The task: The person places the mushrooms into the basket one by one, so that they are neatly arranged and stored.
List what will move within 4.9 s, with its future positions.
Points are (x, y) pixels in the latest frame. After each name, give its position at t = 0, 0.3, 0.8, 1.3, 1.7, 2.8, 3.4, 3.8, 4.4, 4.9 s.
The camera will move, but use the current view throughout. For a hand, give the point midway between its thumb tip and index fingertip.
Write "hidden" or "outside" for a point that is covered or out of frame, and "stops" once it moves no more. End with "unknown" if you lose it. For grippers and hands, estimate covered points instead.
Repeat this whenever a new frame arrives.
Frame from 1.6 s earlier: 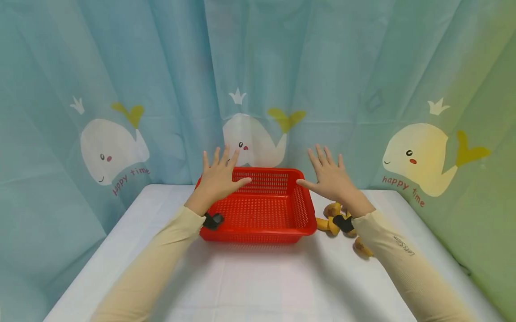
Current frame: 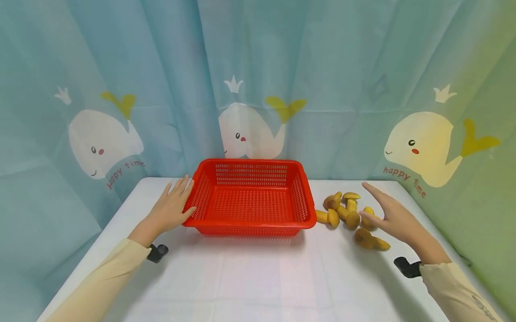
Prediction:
yellow mushroom with tapered stem: (369, 240) (369, 240) (369, 240) (369, 240) (368, 240) (369, 241) (369, 240) (369, 237) (369, 219) (354, 195)
right hand: (361, 199) (370, 209) (377, 233) (376, 240) (377, 241) (380, 248) (378, 248) (378, 245) (379, 225) (365, 200)

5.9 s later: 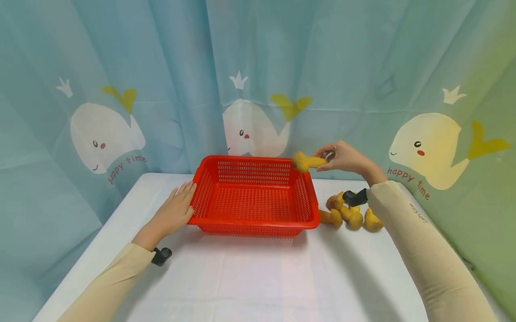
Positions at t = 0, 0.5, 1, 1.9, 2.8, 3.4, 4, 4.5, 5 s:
yellow mushroom with tapered stem: (308, 162) (277, 159) (260, 162) (234, 170) (224, 180) (222, 184) (222, 189) stops
right hand: (315, 166) (286, 162) (268, 164) (241, 172) (231, 182) (229, 187) (229, 190) (234, 190) (234, 187)

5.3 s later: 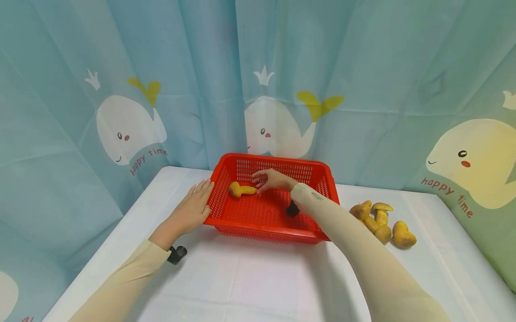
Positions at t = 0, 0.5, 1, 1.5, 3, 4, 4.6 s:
right hand: (253, 185) (256, 175) (269, 167) (298, 170) (411, 207) (403, 218) (402, 223)

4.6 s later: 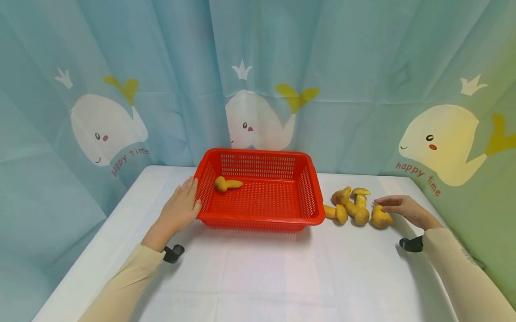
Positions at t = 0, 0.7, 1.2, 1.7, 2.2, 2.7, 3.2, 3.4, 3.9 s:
yellow mushroom with thick stem: (381, 216) (383, 223) (382, 226) (381, 227) (380, 226) (380, 227) (381, 228) stops
right hand: (379, 206) (388, 216) (389, 222) (387, 225) (386, 227) (388, 232) (392, 233) stops

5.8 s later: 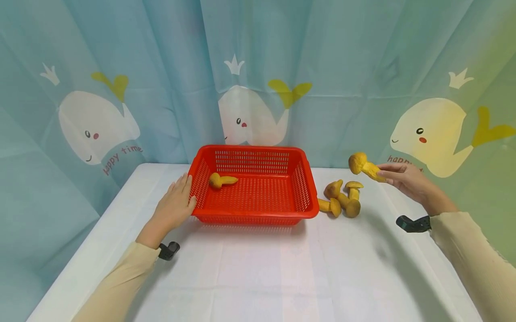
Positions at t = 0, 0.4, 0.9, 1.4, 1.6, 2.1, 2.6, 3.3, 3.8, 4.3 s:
yellow mushroom with thick stem: (366, 167) (355, 158) (329, 154) (300, 152) (288, 151) (259, 153) (244, 158) (228, 169) (223, 180) (221, 185)
right hand: (378, 172) (367, 163) (340, 158) (311, 153) (298, 152) (270, 152) (253, 157) (237, 168) (231, 176) (230, 183)

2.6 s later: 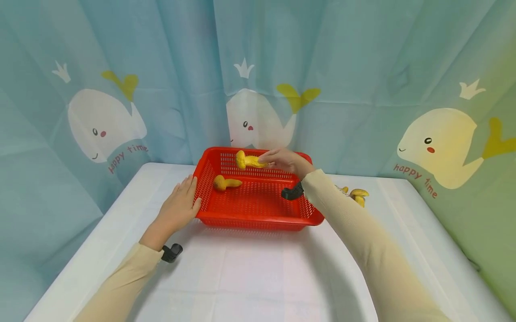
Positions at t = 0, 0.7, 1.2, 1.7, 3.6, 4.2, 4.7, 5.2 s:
yellow mushroom with thick stem: (250, 161) (233, 172) (228, 182) (226, 187) (221, 198) stops
right hand: (259, 160) (243, 171) (236, 178) (235, 185) (231, 195) (234, 192) (240, 188) (243, 184)

